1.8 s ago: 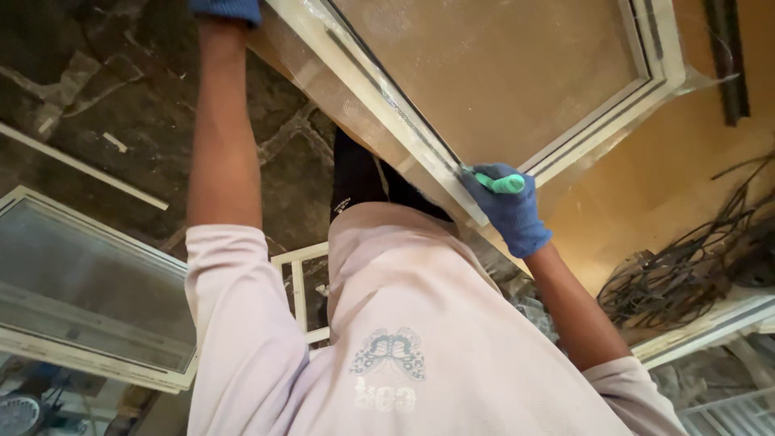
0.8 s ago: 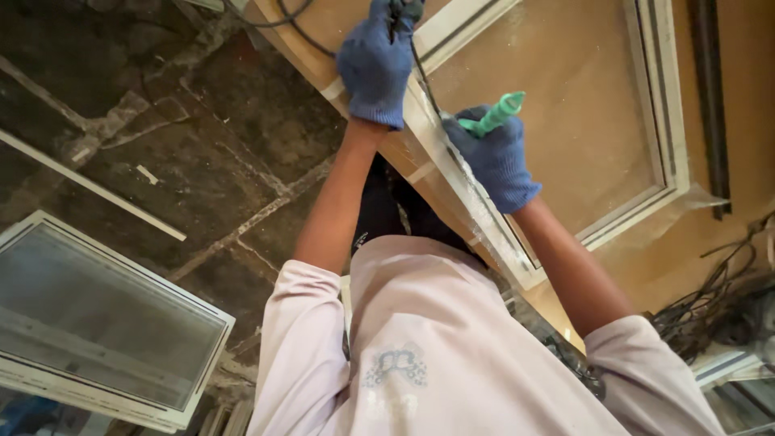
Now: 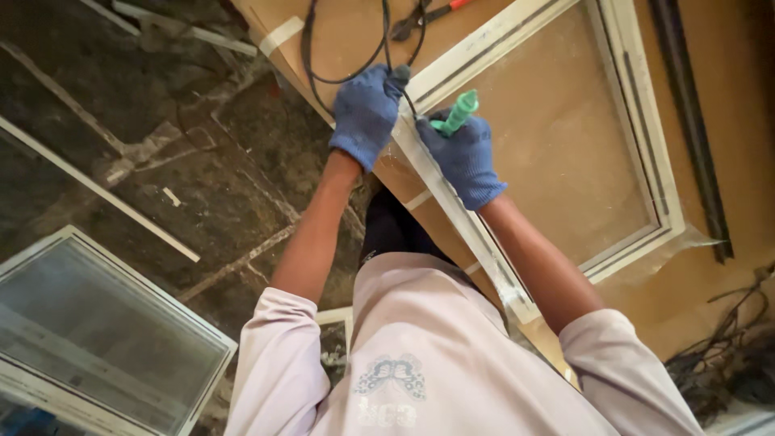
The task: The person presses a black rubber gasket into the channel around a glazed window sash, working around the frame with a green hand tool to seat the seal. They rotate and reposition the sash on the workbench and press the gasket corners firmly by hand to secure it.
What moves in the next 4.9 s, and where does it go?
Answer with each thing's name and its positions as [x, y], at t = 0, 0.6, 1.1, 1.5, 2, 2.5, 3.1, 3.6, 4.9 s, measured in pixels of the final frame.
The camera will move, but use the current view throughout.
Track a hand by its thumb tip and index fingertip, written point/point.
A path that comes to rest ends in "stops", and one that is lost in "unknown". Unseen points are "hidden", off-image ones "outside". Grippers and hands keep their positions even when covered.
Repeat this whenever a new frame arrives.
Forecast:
green spline roller tool: [454, 116] [452, 115] [531, 299] [543, 313] [507, 306] [489, 179] [440, 193] [440, 181] [582, 32]
black rubber gasket cord: [385, 55] [399, 65] [356, 80] outside [385, 8] outside outside outside outside
left hand: [411, 75]/[390, 83] [414, 61]/[394, 65] [401, 44]/[376, 54] [396, 42]/[368, 55] [386, 71]/[371, 81] [434, 102]/[414, 65] [404, 137]/[385, 125] [411, 133]/[390, 122] [397, 151]/[391, 118]
right hand: [423, 125]/[431, 128] [423, 126]/[431, 126] [517, 292]/[524, 293] [524, 304]/[530, 302] [499, 277]/[503, 266] [455, 153]/[445, 159] [419, 154]/[412, 160] [416, 149]/[411, 163] [585, 1]/[581, 26]

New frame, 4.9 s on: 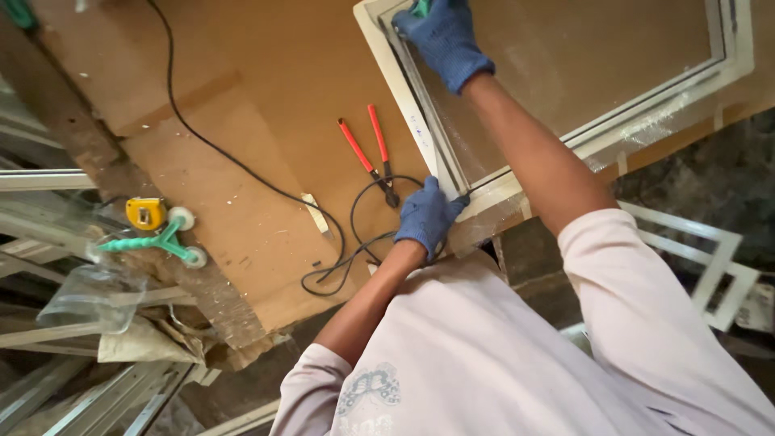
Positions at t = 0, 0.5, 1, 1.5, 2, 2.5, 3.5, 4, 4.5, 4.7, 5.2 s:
green spline roller tool: [419, 8] [513, 181] [507, 217] [473, 223] [478, 219] [485, 211] [494, 204] [510, 220] [513, 221] [519, 226] [514, 230]
black rubber gasket cord: [345, 252] [345, 252] [372, 227] [361, 242] [343, 275] [360, 232] [264, 156] [279, 158] [321, 233] [353, 231] [396, 266]
left hand: [466, 201]/[436, 193] [475, 258]/[467, 274] [418, 213]/[432, 231] [410, 221]/[416, 216] [265, 292]/[272, 285] [427, 212]/[409, 192] [21, 411]/[18, 407] [46, 351]/[43, 366] [306, 232]/[316, 235] [389, 187]/[406, 196] [487, 238]/[476, 233]
right hand: [394, 7]/[413, 7] [482, 182]/[478, 170] [488, 202]/[482, 190] [483, 201]/[488, 199] [480, 195]/[485, 194] [475, 194]/[478, 188] [483, 190]/[482, 181] [498, 202]/[494, 191] [499, 205]/[496, 195] [502, 206]/[499, 195] [498, 209]/[492, 197]

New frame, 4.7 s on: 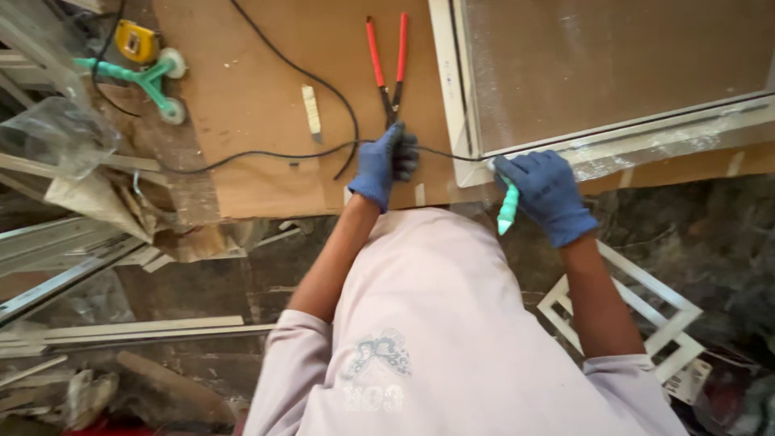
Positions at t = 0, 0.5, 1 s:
green spline roller tool: [509, 202] [501, 206] [492, 212]
black rubber gasket cord: [345, 144] [354, 160] [292, 107]
left hand: [396, 123]/[409, 140] [474, 190]/[465, 183] [480, 56]/[469, 37]
right hand: [499, 177]/[500, 165] [494, 180]/[493, 166] [484, 190]/[482, 174]

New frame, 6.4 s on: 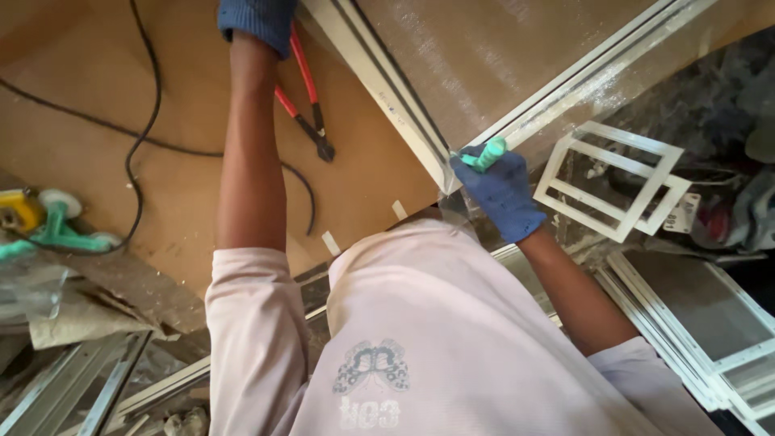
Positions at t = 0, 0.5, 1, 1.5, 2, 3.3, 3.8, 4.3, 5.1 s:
green spline roller tool: [484, 156] [435, 64] outside outside [504, 192] outside outside [621, 188] [334, 218]
black rubber gasket cord: hidden hidden [156, 101] [149, 108] [158, 132] [353, 221] stops
small knife with cream handle: hidden [232, 170] [232, 170] [232, 170] [232, 170] [232, 170] [232, 170] [233, 164] [235, 154]
right hand: [453, 160]/[459, 159] [412, 87]/[421, 87] outside/[373, 0] outside/[378, 6] [473, 185]/[471, 178] outside outside [528, 154]/[523, 142] [350, 193]/[344, 173]

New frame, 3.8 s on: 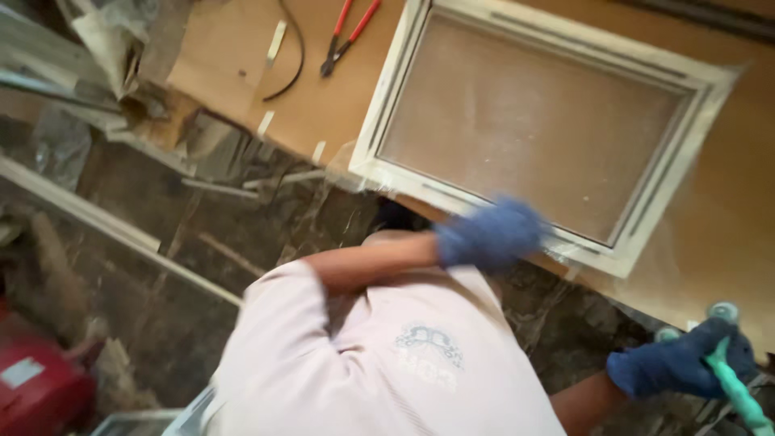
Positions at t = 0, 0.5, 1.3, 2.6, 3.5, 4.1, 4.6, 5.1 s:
green spline roller tool: [724, 369] [408, 169] [282, 72] outside stops
black rubber gasket cord: [297, 61] [297, 61] [297, 61] outside outside outside stops
small knife with cream handle: [276, 42] [282, 44] [291, 48] outside outside [450, 15] [442, 19] [410, 30]
white window sash with mesh: [533, 127] [533, 127] [533, 127] [533, 127] [533, 127] [514, 120] [492, 117] [492, 117]
left hand: [520, 248]/[536, 235] [362, 170]/[351, 175] [298, 65]/[285, 63] outside outside outside [429, 30]/[415, 20] [384, 18]/[378, 18]
right hand: [721, 316]/[733, 325] [408, 190]/[412, 179] [309, 121]/[321, 119] [455, 23]/[457, 10] [458, 24]/[459, 15] [452, 33]/[454, 34] [442, 38]/[457, 35] [409, 53]/[429, 40]

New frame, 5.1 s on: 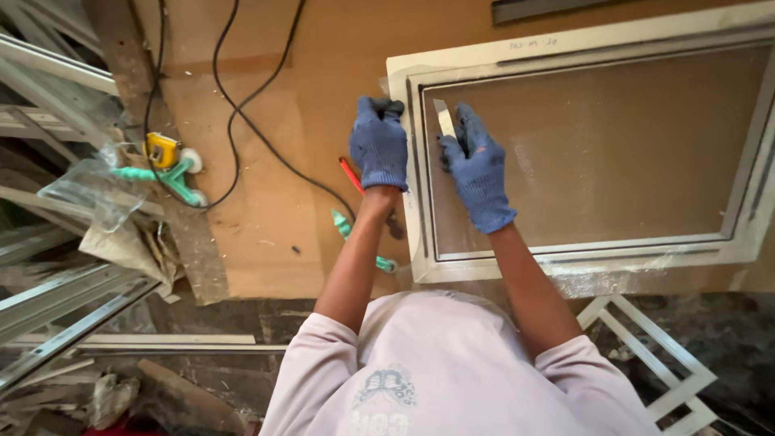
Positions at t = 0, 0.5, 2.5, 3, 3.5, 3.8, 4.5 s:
small knife with cream handle: [444, 120] [430, 112] [441, 258] [439, 257] [565, 359] [562, 371] [435, 251]
right hand: [448, 136]/[460, 106] [433, 129]/[438, 103] [444, 268]/[442, 248] [440, 266]/[438, 256] [566, 378]/[567, 351] [568, 388]/[571, 363] [436, 259]/[439, 238]

